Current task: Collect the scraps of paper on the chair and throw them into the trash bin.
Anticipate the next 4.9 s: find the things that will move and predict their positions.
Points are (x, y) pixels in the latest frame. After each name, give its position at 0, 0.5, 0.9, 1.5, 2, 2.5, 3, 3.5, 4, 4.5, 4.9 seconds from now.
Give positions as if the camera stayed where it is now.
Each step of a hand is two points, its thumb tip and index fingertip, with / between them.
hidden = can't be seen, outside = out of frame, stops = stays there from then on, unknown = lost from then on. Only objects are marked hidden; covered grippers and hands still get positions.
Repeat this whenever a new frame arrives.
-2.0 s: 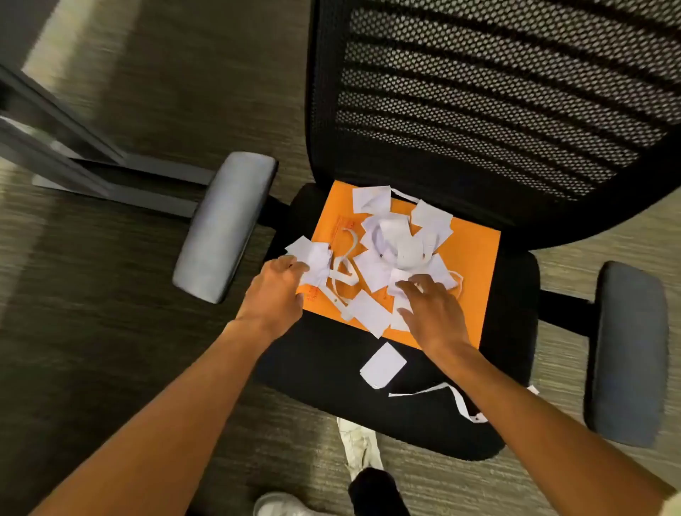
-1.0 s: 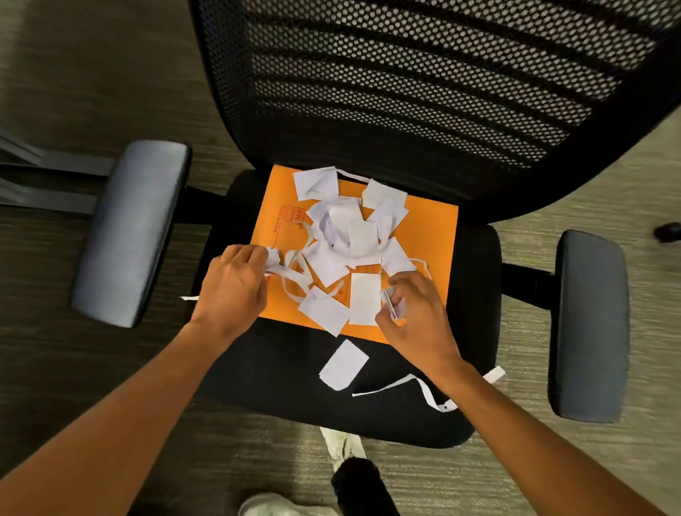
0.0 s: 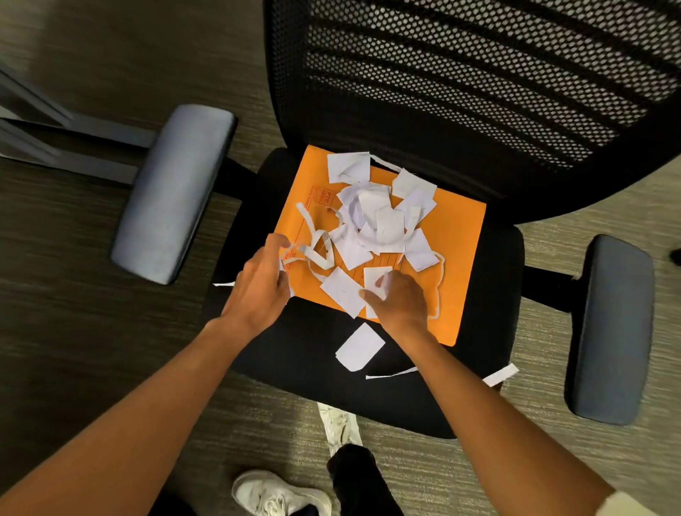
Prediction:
bunch of white paper strips and scraps: (285, 268) (291, 267) (287, 267) (260, 278) (321, 254) (279, 270) (134, 448) outside outside outside outside
bunch of white paper scraps: (383, 283) (381, 286) (381, 286) (358, 296) (399, 304) (433, 310) (168, 471) outside outside outside outside
left hand: (280, 271)/(288, 241) (290, 269)/(294, 249) (283, 267)/(289, 246) (253, 274)/(262, 259) (340, 259)/(310, 244) (286, 279)/(287, 286) (162, 444)/(165, 450) outside outside outside outside
right hand: (360, 286)/(384, 274) (369, 291)/(395, 269) (369, 292)/(387, 269) (345, 300)/(364, 281) (381, 295)/(386, 302) (405, 305)/(408, 308) (144, 472)/(169, 479) outside outside outside outside

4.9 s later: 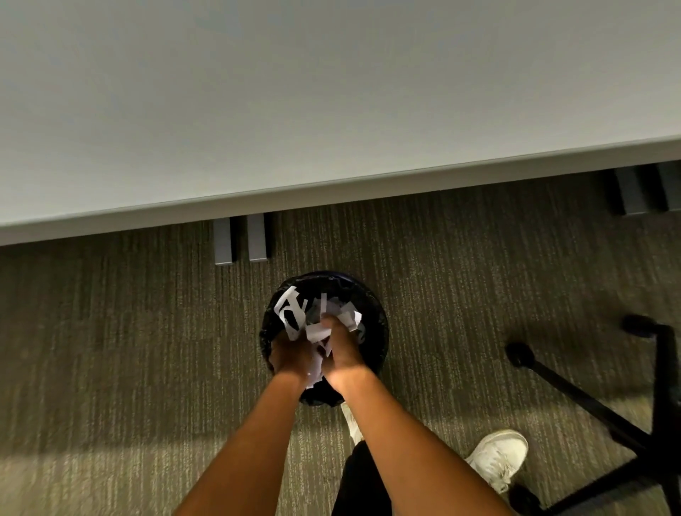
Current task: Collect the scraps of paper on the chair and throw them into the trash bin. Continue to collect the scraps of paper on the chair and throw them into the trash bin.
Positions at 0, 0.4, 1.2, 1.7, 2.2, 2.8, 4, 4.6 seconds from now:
left hand: (304, 335)/(303, 335) (298, 328)/(305, 332) (350, 301)/(324, 299) outside outside outside outside outside
right hand: (321, 314)/(311, 322) (313, 309)/(309, 317) (442, 323)/(437, 323) outside outside outside outside outside

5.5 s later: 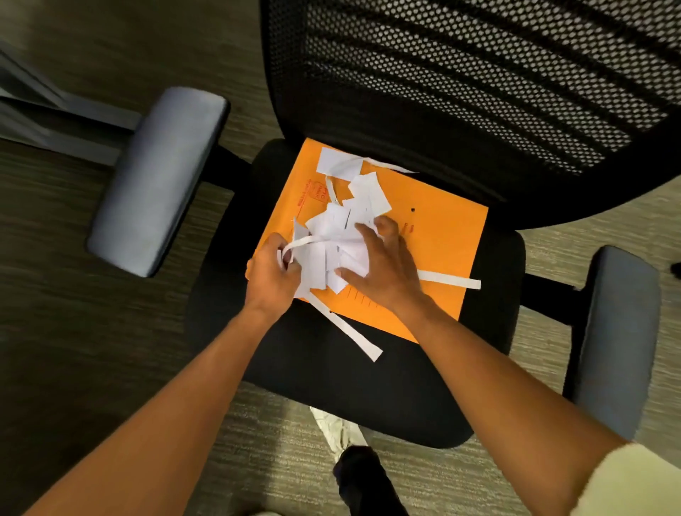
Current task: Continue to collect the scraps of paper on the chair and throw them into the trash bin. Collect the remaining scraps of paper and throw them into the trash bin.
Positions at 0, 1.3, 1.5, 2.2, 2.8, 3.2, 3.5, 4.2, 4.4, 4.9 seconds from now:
bunch of white paper squares and a strip: (306, 261) (196, 404) (133, 468) outside outside outside hidden hidden hidden hidden
bunch of white paper squares and a strip: (356, 247) (295, 324) (174, 433) outside outside outside hidden hidden hidden hidden
left hand: (300, 256)/(293, 251) (167, 414)/(163, 430) (104, 481)/(94, 505) outside outside outside outside (192, 410)/(177, 389) (269, 355)/(251, 330) (357, 269)/(334, 227)
right hand: (340, 269)/(359, 225) (294, 337)/(286, 332) (188, 437)/(172, 440) outside outside outside outside (276, 340)/(287, 316) (343, 295)/(356, 271) (392, 244)/(405, 220)

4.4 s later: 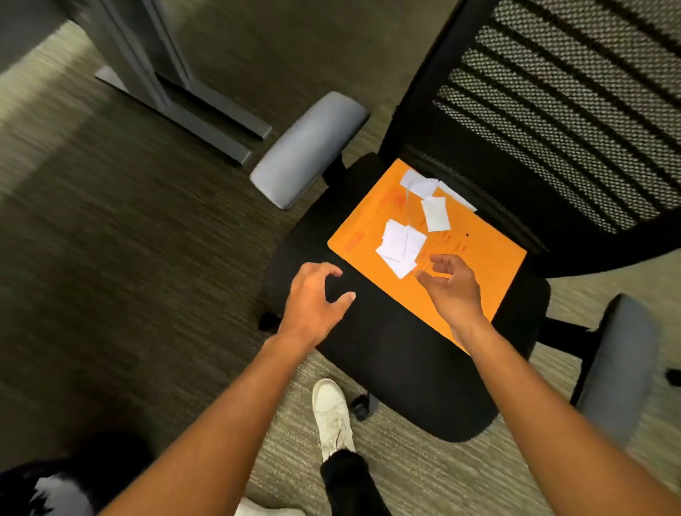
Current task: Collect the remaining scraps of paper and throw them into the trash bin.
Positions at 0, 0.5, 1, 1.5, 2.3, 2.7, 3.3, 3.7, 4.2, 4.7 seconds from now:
small bunch of white paper squares: (401, 247) (401, 247) (410, 239) (381, 226) (352, 221) (344, 238) (398, 186) (410, 200) (394, 181) (321, 250)
white paper strip with small scraps: (436, 213) (436, 213) (436, 213) (434, 209) (440, 212) (440, 193) (430, 211) (446, 247) (448, 240) (380, 261)
left hand: (352, 295)/(341, 274) (420, 262)/(410, 225) (407, 261)/(419, 233) (369, 241)/(382, 214) (347, 232)/(346, 214) (342, 246)/(340, 228) (393, 189)/(394, 175) (411, 206)/(409, 181) (395, 179)/(393, 161) (325, 253)/(311, 244)
right hand: (417, 269)/(429, 256) (454, 249)/(468, 235) (444, 236)/(463, 217) (429, 219)/(450, 200) (438, 212)/(437, 205) (433, 201)/(427, 169) (424, 204)/(427, 206) (430, 249)/(432, 249) (438, 241)/(442, 238) (368, 252)/(367, 253)

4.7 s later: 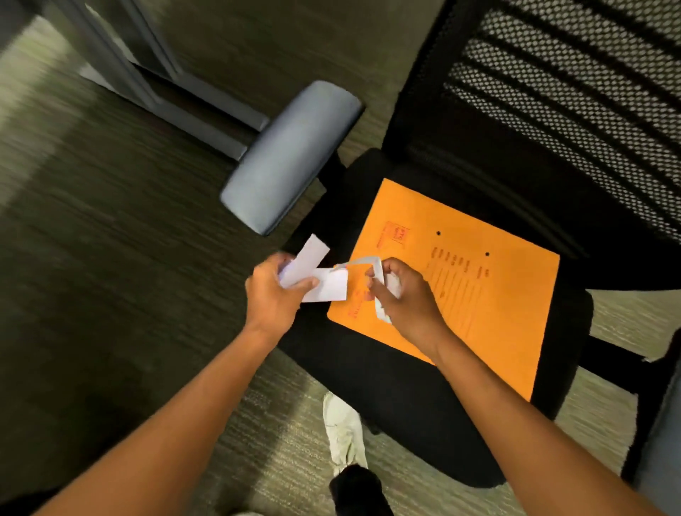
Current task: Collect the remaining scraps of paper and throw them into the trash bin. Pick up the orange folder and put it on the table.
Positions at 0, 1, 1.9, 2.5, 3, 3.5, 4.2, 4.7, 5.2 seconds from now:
orange folder: (450, 287) (450, 287) (450, 287) (450, 287) (450, 287) (450, 287) (435, 294) (419, 317) (424, 165)
small bunch of white paper squares: (314, 273) outside outside hidden hidden hidden hidden hidden hidden
white paper strip with small scraps: (383, 287) outside outside hidden hidden hidden hidden hidden hidden
left hand: (317, 279)/(301, 270) outside outside outside (138, 456)/(154, 446) (397, 272)/(392, 267) (408, 226)/(415, 189) (360, 264)/(357, 263) (98, 180)/(119, 204)
right hand: (368, 278)/(367, 279) outside outside outside (294, 404)/(303, 391) (438, 364)/(431, 368) (434, 346)/(432, 358) (440, 375)/(444, 380) (548, 342)/(521, 312)

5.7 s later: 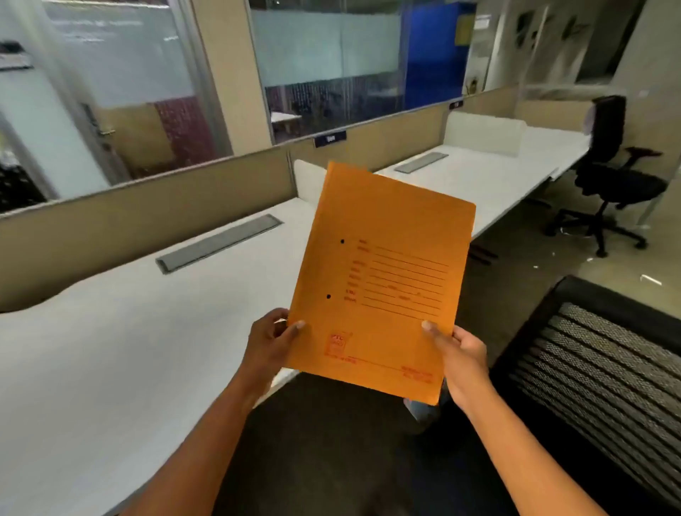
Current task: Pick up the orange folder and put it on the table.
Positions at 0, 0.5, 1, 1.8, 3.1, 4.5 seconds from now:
orange folder: (383, 282) (78, 176) outside outside outside outside
left hand: (303, 317)/(303, 315) outside outside outside outside outside
right hand: (424, 322)/(429, 322) (173, 210)/(199, 212) outside outside outside/(3, 356) outside

